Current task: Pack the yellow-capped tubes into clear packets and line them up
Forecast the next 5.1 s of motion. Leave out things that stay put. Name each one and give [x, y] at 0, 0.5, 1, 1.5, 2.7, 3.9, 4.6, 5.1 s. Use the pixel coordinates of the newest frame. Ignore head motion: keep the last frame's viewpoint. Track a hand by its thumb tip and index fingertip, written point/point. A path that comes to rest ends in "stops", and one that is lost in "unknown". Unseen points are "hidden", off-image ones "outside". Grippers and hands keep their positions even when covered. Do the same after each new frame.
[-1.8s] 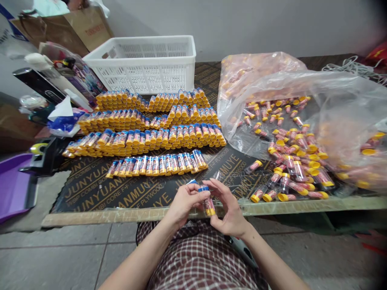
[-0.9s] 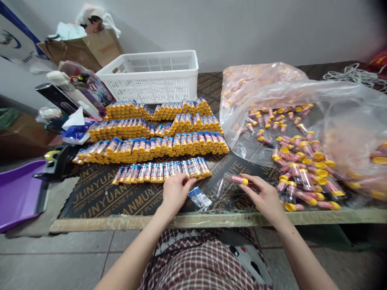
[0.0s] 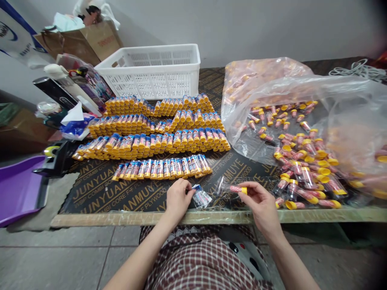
yellow-capped pink tube: [237, 189] [226, 192] [214, 196] [210, 204] [189, 165] hidden hidden hidden
clear packet with blue top: [200, 195] [196, 182] [198, 184] [208, 199] [188, 163] hidden hidden hidden
yellow-capped pink tube: [266, 201] [266, 201] [266, 201] [266, 201] [266, 201] [240, 190] [238, 191] [224, 193]
clear packet with blue top: hidden hidden hidden hidden [200, 195] [200, 195] [202, 195] [196, 184]
left hand: [194, 189]/[191, 192] [196, 181]/[192, 179] [192, 176]/[192, 181] [213, 195]/[211, 193] [195, 158]/[186, 153] [193, 190]/[191, 192] [193, 192]/[193, 194] [198, 185]/[193, 181]
right hand: [239, 192]/[240, 187] [232, 203]/[230, 195] [223, 209]/[219, 199] [219, 212]/[219, 186] [235, 203]/[233, 185] [241, 194]/[237, 186] [240, 194]/[236, 190] [231, 203]/[228, 192]

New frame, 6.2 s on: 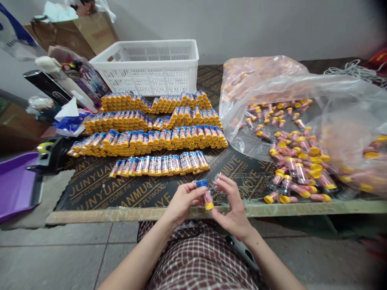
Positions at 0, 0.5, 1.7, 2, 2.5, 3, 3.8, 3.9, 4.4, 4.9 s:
yellow-capped pink tube: [207, 198] [211, 206] hidden hidden hidden hidden hidden hidden hidden hidden
clear packet with blue top: [205, 193] [210, 201] hidden hidden hidden hidden hidden hidden hidden hidden
yellow-capped pink tube: hidden hidden hidden hidden hidden [246, 178] [224, 187] [222, 190] [207, 196] [206, 198]
clear packet with blue top: hidden hidden [198, 192] [198, 192] [198, 192] [199, 191] [196, 181] [195, 182] [194, 186] [193, 187]
left hand: [208, 190]/[209, 190] [214, 199]/[214, 199] [191, 175]/[186, 180] [192, 186]/[189, 184] [192, 189]/[188, 192] [193, 189]/[187, 193] [194, 178]/[191, 179] [191, 176]/[189, 180] [185, 175]/[186, 181] [184, 175]/[184, 181]
right hand: [215, 206]/[214, 183] [216, 217]/[212, 184] [264, 158]/[275, 147] [264, 141]/[277, 132] [261, 150]/[265, 146] [244, 171]/[240, 165] [231, 197]/[228, 188] [228, 200]/[226, 191] [216, 208]/[211, 198] [215, 210]/[208, 201]

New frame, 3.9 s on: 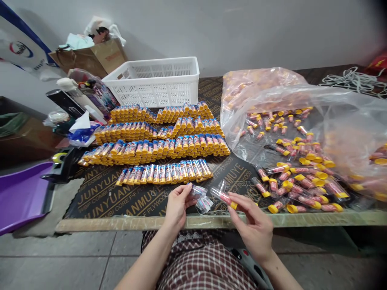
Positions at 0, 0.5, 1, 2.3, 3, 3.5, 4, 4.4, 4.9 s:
yellow-capped pink tube: [225, 198] [210, 204] [209, 206] [206, 208] [211, 201] [202, 202] [175, 196] [180, 197] [189, 207]
clear packet with blue top: [198, 190] [197, 194] [196, 195] [202, 201] [186, 192] [190, 194] [173, 193] [180, 195] [184, 198]
left hand: [194, 185]/[192, 188] [188, 183]/[189, 189] [187, 183]/[187, 189] [205, 196]/[202, 193] [183, 186]/[179, 191] [181, 184]/[180, 192] [179, 195]/[177, 190] [182, 198]/[183, 193] [187, 195]/[186, 189]
right hand: [231, 209]/[229, 199] [219, 217]/[213, 207] [218, 219]/[211, 210] [210, 220]/[211, 190] [213, 207]/[211, 195] [210, 210]/[204, 195] [179, 202]/[181, 196] [183, 199]/[182, 201] [201, 212]/[191, 191]

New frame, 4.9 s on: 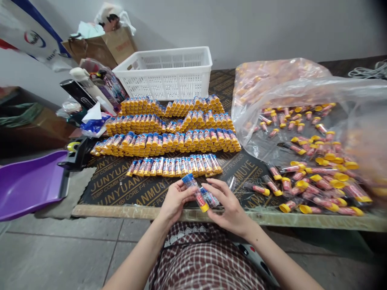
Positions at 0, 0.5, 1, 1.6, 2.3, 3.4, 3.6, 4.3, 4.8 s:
yellow-capped pink tube: [200, 200] [220, 206] [222, 207] [180, 164] hidden hidden hidden hidden hidden
clear packet with blue top: [195, 191] [218, 201] [220, 202] [181, 162] hidden hidden hidden hidden hidden
yellow-capped pink tube: [259, 189] [259, 189] [259, 189] [260, 188] [261, 187] [235, 192] [232, 194] [222, 206] [226, 214]
clear packet with blue top: hidden hidden hidden [211, 195] [212, 194] [209, 182] [208, 184] [221, 202] [225, 209]
left hand: [199, 188]/[197, 182] [223, 198]/[222, 201] [225, 200]/[225, 203] [192, 158]/[183, 152] [203, 189]/[202, 192] [206, 179]/[203, 182] [204, 177]/[201, 182] [224, 198]/[223, 196] [232, 208]/[227, 202]
right hand: [212, 206]/[204, 185] [226, 217]/[219, 183] [226, 218]/[224, 183] [244, 196]/[249, 174] [257, 189]/[257, 183] [243, 206]/[242, 196] [240, 209]/[240, 197] [231, 215]/[233, 187] [230, 226]/[227, 193]

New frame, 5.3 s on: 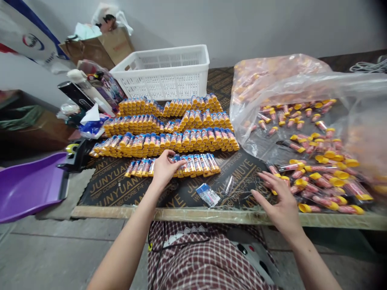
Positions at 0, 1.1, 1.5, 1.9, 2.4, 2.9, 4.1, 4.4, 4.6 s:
yellow-capped pink tube: [270, 186] [253, 189] [232, 194] [228, 196] [218, 202] [224, 215] [165, 161] hidden hidden
clear packet with blue top: [207, 194] [209, 194] [205, 184] [203, 185] [208, 190] [221, 210] [165, 160] hidden hidden
yellow-capped pink tube: [273, 170] [273, 170] [273, 170] [273, 170] [273, 170] [273, 170] [267, 173] [249, 183] [241, 190]
left hand: [186, 161]/[177, 155] [205, 187]/[199, 190] [206, 182]/[202, 182] [201, 178]/[199, 183] [211, 187]/[204, 181] [228, 206]/[226, 202] [178, 156]/[170, 157] [204, 190]/[198, 191] [202, 190]/[199, 193]
right hand: [254, 190]/[258, 174] [251, 192]/[250, 185] [238, 204]/[236, 193] [235, 209]/[234, 198] [229, 212]/[222, 201] [230, 226]/[223, 192] [266, 177]/[263, 167] [251, 187]/[248, 177] [242, 193]/[238, 185]

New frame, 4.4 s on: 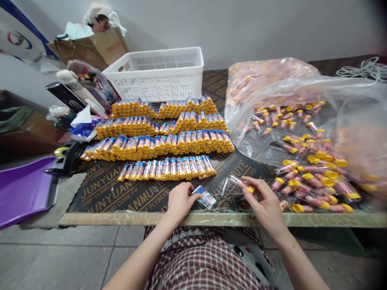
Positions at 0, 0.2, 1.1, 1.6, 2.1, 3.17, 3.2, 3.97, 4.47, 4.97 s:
yellow-capped pink tube: [243, 185] [236, 193] [228, 196] [228, 196] [224, 200] [221, 218] [221, 218] [151, 168] hidden hidden
clear packet with blue top: [204, 197] [205, 197] [205, 196] [202, 191] [200, 188] [218, 212] [218, 212] [152, 166] hidden hidden
left hand: [199, 193]/[193, 194] [197, 193]/[195, 196] [195, 192]/[196, 193] [199, 191]/[193, 187] [196, 181]/[193, 185] [222, 208]/[220, 210] [222, 208]/[220, 210] [168, 165]/[160, 165] [175, 168]/[172, 172] [199, 193]/[196, 198]
right hand: [246, 189]/[243, 179] [237, 195]/[233, 188] [231, 200]/[228, 194] [233, 205]/[229, 196] [230, 212]/[226, 201] [225, 229]/[220, 195] [225, 229]/[220, 195] [269, 169]/[276, 157] [264, 179]/[266, 176] [253, 179]/[250, 179]

